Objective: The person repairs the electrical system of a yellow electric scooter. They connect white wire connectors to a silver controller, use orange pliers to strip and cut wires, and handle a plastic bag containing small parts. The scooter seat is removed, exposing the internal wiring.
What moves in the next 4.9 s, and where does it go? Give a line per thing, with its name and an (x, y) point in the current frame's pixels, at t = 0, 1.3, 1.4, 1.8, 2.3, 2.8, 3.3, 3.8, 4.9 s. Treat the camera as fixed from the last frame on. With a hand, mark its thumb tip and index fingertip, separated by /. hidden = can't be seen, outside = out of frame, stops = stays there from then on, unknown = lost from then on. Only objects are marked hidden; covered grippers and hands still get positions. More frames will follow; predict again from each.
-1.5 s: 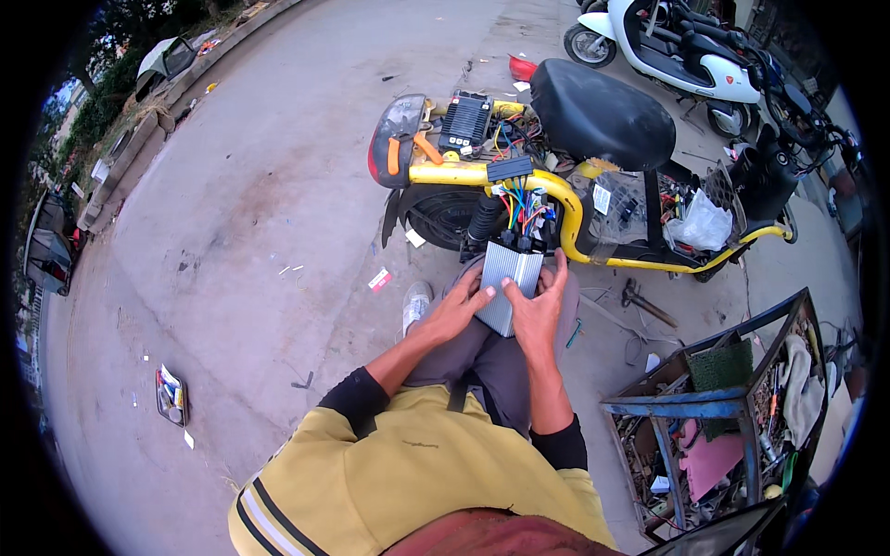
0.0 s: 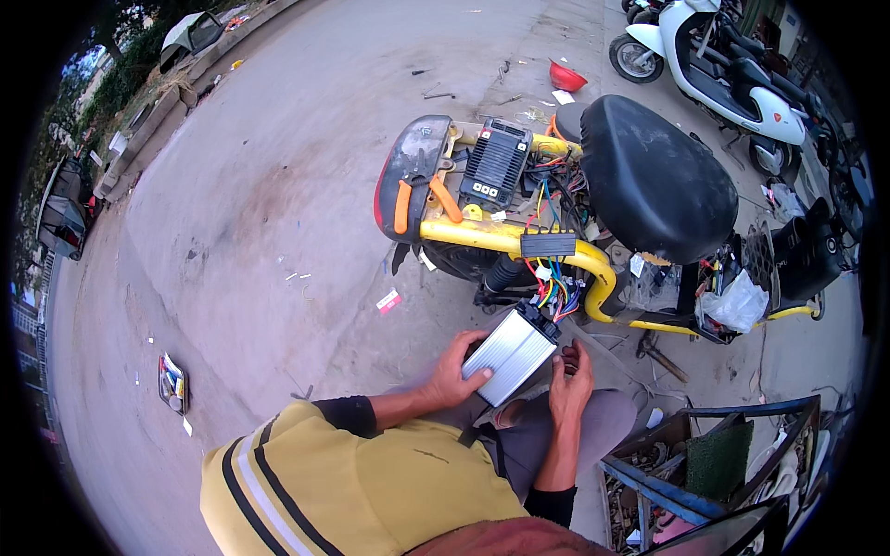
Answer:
silver ribbed controller: (510, 356) (507, 356) (508, 356) (509, 354) (506, 354) (504, 352) (501, 353) (495, 350) (486, 343)
left hand: (487, 372)/(484, 334) (484, 372)/(482, 333) (484, 372)/(481, 333) (485, 371)/(483, 334) (485, 371)/(481, 333) (483, 368)/(480, 332) (481, 367)/(476, 330) (475, 365)/(472, 329) (466, 363)/(453, 321)

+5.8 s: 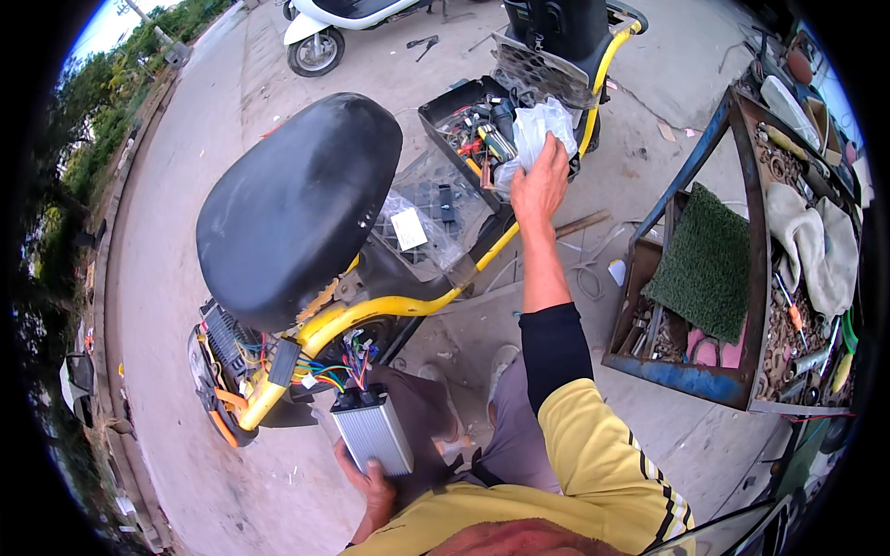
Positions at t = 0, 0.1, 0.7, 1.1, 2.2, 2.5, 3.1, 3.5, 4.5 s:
silver ribbed controller: (371, 434) (372, 435) (372, 432) (374, 434) (400, 432) stops
white plastic bag: (542, 135) (543, 136) (542, 135) (545, 132) (561, 155) (560, 156) (561, 158) (564, 159) (580, 182)
black tray of tools: (485, 135) (485, 135) (485, 135) (485, 135) (505, 146) (499, 148) (498, 147) (493, 144) (505, 155)
left hand: (371, 462)/(346, 437) (370, 462)/(346, 437) (371, 461)/(347, 436) (373, 465)/(342, 435) (498, 251)/(495, 233) (472, 162)/(455, 143) (418, 103)/(428, 104) (401, 101)/(412, 99) (507, 172)/(503, 168)
right hand: (520, 168)/(553, 135) (530, 167)/(559, 137) (527, 165)/(561, 134) (521, 157)/(566, 129) (540, 188)/(555, 177) (541, 192)/(553, 182) (542, 193)/(546, 189) (542, 194)/(548, 189) (553, 218)/(553, 211)

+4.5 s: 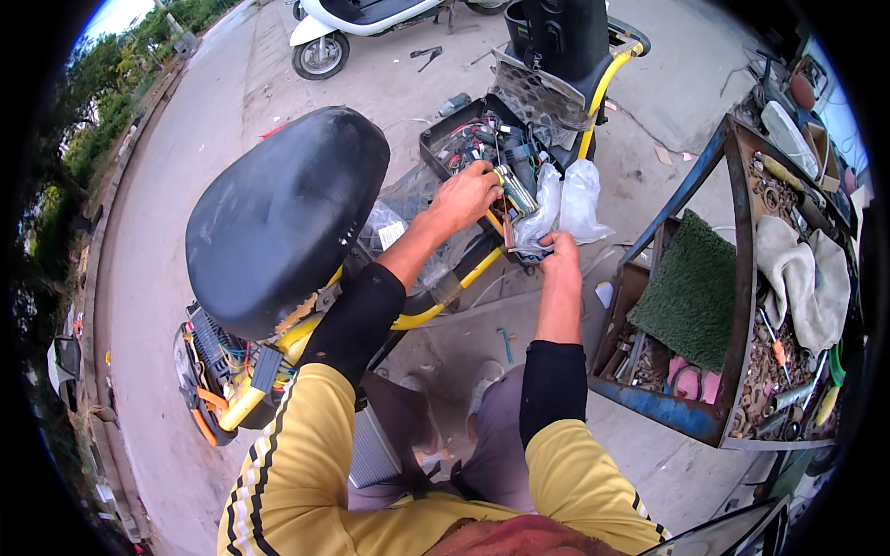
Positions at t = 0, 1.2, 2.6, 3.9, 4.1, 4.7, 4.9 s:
white plastic bag: (572, 203) (589, 216) (593, 220) (588, 212) (590, 212) (590, 208) (592, 203)
black tray of tools: (498, 172) (516, 194) (521, 206) stops
small black tape roll: hidden hidden hidden hidden (484, 156) (453, 123) (458, 126)
left hand: (497, 191)/(494, 186) (480, 175)/(494, 169) (482, 196)/(488, 169) (479, 168)/(489, 154) (479, 161)/(487, 148) (457, 131)/(459, 117) (459, 132)/(462, 120)
right hand: (542, 237)/(544, 231) (575, 244)/(573, 237) (590, 249)/(595, 245) (591, 243)/(595, 237) (592, 243)/(598, 236) (585, 243)/(591, 234) (579, 236)/(585, 226)

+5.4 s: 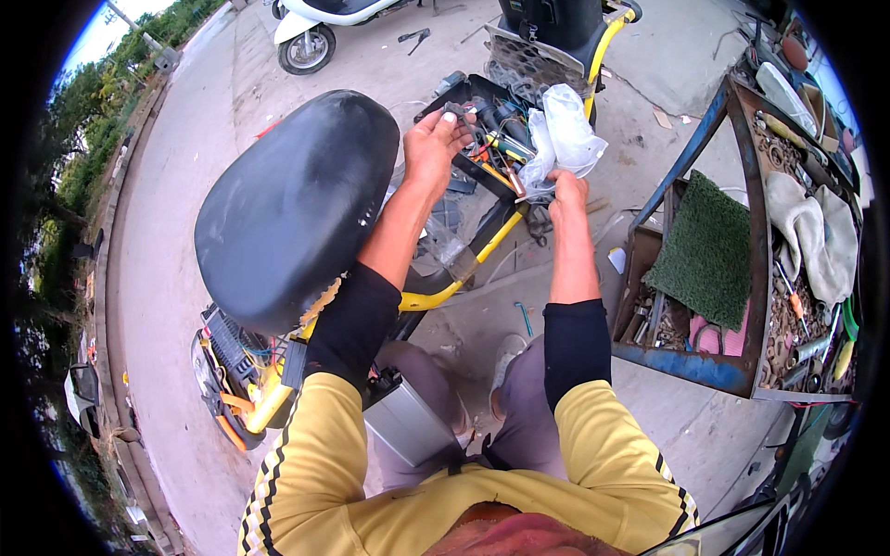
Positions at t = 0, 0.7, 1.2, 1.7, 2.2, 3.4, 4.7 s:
small black tape roll: (458, 115) (473, 146) (453, 263) (389, 352) (357, 385) (330, 423) (341, 427)
left hand: (453, 114)/(462, 107) (470, 154)/(470, 135) (442, 277)/(437, 256) (385, 369)/(373, 354) (274, 380)/(256, 362) (334, 436)/(315, 416) (330, 436)/(324, 426)
right hand: (549, 174)/(557, 166) (591, 177)/(625, 184) (459, 283)/(465, 238) (396, 356)/(391, 334) (360, 394)/(359, 376) (339, 423)/(337, 411) (352, 420)/(342, 414)

